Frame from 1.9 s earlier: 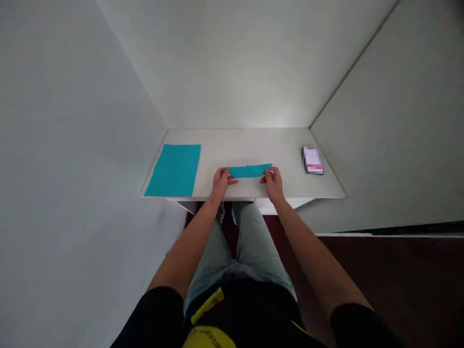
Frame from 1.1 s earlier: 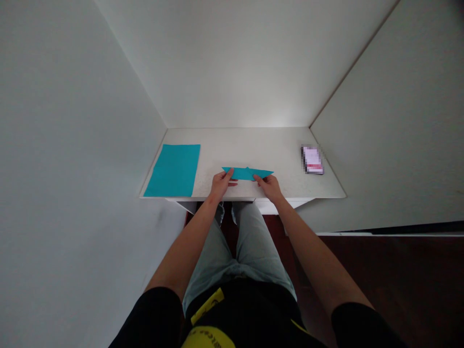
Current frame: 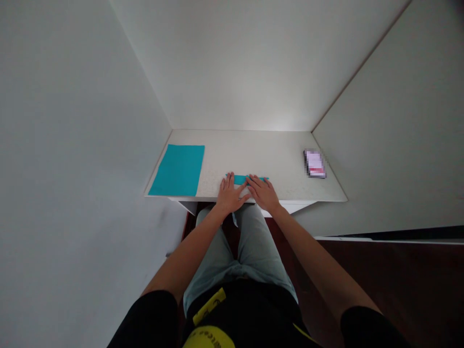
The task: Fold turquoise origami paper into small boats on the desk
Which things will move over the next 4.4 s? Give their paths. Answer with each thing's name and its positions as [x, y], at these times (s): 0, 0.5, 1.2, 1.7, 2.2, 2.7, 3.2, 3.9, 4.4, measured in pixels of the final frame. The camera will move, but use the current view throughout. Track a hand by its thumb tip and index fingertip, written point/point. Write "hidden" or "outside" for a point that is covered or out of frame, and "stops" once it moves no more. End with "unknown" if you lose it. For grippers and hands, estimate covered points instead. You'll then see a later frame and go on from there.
turquoise paper boat: [246, 180] [248, 182] [248, 184] [288, 155] [297, 156] stops
turquoise origami sheet: [179, 170] [179, 170] [179, 170] [179, 170] [179, 170] [179, 170] [179, 171] [195, 167] [235, 187]
left hand: [249, 195]/[247, 181] [235, 183]/[237, 178] [233, 183]/[231, 171] [235, 184]/[228, 167] [233, 183]/[232, 171] [191, 197]/[188, 184] [186, 191]/[187, 191] [163, 151]/[163, 155] [211, 196]/[209, 197]
right hand: [250, 188]/[244, 179] [262, 184]/[262, 177] [259, 195]/[258, 191] [297, 166]/[295, 166] [272, 176]/[274, 170] [267, 177]/[268, 177] [267, 177]/[267, 178] [266, 177]/[266, 178] [258, 195]/[250, 185]

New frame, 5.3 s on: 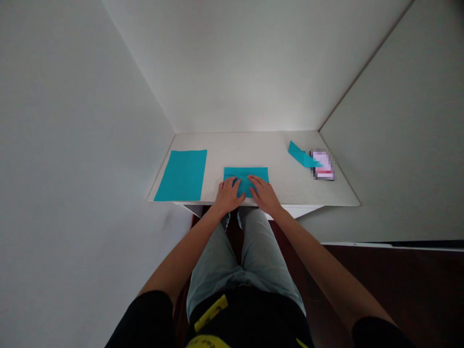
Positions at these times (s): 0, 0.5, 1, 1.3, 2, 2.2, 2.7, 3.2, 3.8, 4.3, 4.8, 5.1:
turquoise origami sheet: [246, 182] [246, 182] [248, 184] [247, 186] [244, 185] [244, 186] [247, 185] [245, 186] [247, 185] [248, 184] [253, 187] [253, 194]
left hand: [243, 193]/[242, 181] [244, 188]/[242, 173] [244, 188]/[244, 177] [253, 208]/[249, 185] [246, 194]/[249, 184] [246, 194]/[249, 183] [252, 194]/[251, 181] [234, 204]/[241, 195] [246, 192]/[245, 186] [249, 195]/[245, 182] [244, 189]/[250, 185] [246, 195]/[256, 195]
right hand: [251, 189]/[246, 177] [242, 186]/[242, 174] [260, 186]/[259, 174] [257, 199]/[256, 184] [257, 189]/[256, 181] [248, 206]/[247, 191] [257, 194]/[257, 179] [256, 189]/[259, 174] [256, 189]/[259, 174] [256, 190]/[260, 178] [247, 216]/[250, 202] [257, 205]/[256, 191]

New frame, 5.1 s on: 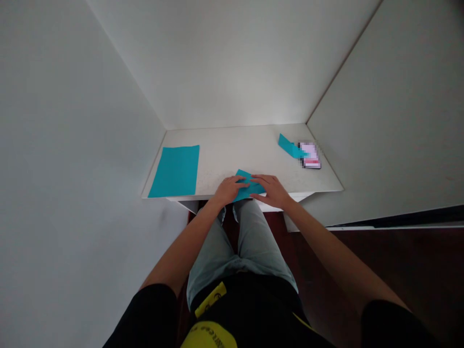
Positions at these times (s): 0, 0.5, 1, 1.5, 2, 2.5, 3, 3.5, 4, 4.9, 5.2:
turquoise origami sheet: [246, 186] [246, 185] [245, 184] [246, 185] [244, 181] [245, 185] [245, 179] [241, 180] [241, 182] [236, 184] [236, 183]
left hand: [239, 187]/[248, 186] [245, 197]/[247, 187] [242, 198]/[244, 186] [236, 185]/[242, 174] [246, 202]/[246, 187] [228, 199]/[234, 186] [226, 175]/[222, 180] [227, 185]/[218, 177] [225, 191]/[220, 182] [229, 185]/[225, 176] [227, 184]/[223, 172]
right hand: [250, 195]/[248, 182] [254, 195]/[251, 184] [254, 196]/[250, 184] [256, 183]/[253, 181] [245, 196]/[240, 183] [261, 194]/[257, 182] [262, 174]/[263, 174] [237, 192]/[231, 184] [234, 195]/[232, 183] [241, 204]/[238, 184] [256, 195]/[252, 189]

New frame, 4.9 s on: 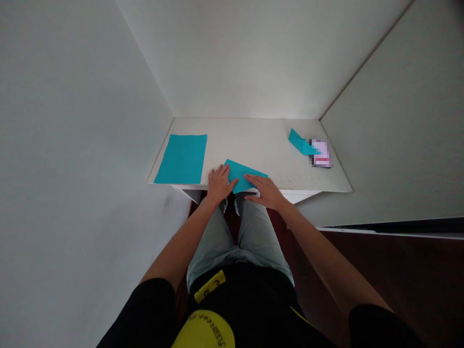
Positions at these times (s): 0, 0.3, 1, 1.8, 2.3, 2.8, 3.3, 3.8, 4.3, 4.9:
turquoise origami sheet: [241, 177] [242, 175] [241, 177] [246, 179] [246, 180] [247, 182] [245, 183] [246, 185] [247, 170] [245, 172]
left hand: [235, 177]/[231, 167] [233, 176]/[230, 164] [228, 173]/[229, 169] [229, 180]/[229, 165] [230, 180]/[228, 169] [230, 178]/[234, 176] [228, 184]/[235, 179] [230, 188]/[231, 187] [229, 171]/[228, 167] [232, 188]/[235, 183]
right hand: [245, 197]/[244, 177] [262, 189]/[258, 183] [258, 179]/[258, 175] [263, 175]/[258, 168] [261, 176]/[257, 166] [271, 178]/[264, 177] [245, 196]/[240, 177] [258, 192]/[256, 177] [262, 177]/[263, 175] [262, 176]/[260, 175]

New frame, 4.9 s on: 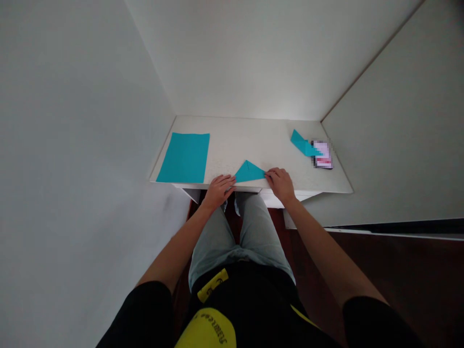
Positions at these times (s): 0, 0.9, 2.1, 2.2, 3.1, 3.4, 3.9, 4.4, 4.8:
turquoise origami sheet: [248, 172] [251, 173] [257, 164] [257, 165] [255, 171] [258, 169] [254, 169] [255, 172] [256, 174]
left hand: [235, 188]/[238, 183] [236, 182]/[236, 183] [244, 185]/[244, 187] [243, 185]/[243, 187] [250, 172]/[250, 162] [249, 173]/[254, 164] [245, 170]/[248, 161] stops
right hand: [265, 176]/[263, 175] [265, 174]/[267, 170] [256, 165]/[260, 160] [255, 165]/[257, 163] [260, 165]/[261, 159] [256, 171]/[257, 165] [259, 169]/[256, 161] [260, 170]/[258, 162] [263, 167]/[258, 161]

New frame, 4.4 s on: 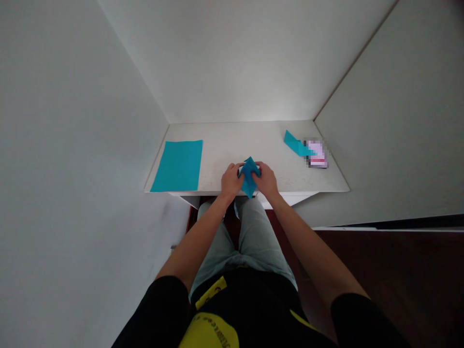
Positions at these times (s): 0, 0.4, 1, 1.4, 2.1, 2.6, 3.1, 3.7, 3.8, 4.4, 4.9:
turquoise origami sheet: [249, 176] [250, 177] [244, 181] [244, 180] [244, 180] [245, 183] [241, 182] [244, 185] stops
left hand: [241, 173]/[245, 165] [240, 172]/[244, 166] [231, 183]/[238, 177] [245, 185]/[244, 172] [241, 196]/[241, 175] [235, 180]/[237, 176] [234, 183]/[242, 176] [237, 187]/[241, 185] [238, 182]/[240, 181] [232, 186]/[241, 181] [239, 192]/[241, 179]
right hand: [253, 173]/[251, 165] [257, 170]/[252, 165] [262, 179]/[255, 177] [251, 184]/[248, 176] [250, 194]/[248, 177] [253, 178]/[251, 173] [241, 190]/[239, 176] [252, 190]/[250, 186] [254, 181]/[253, 181] [258, 183]/[249, 179] [249, 190]/[249, 175]

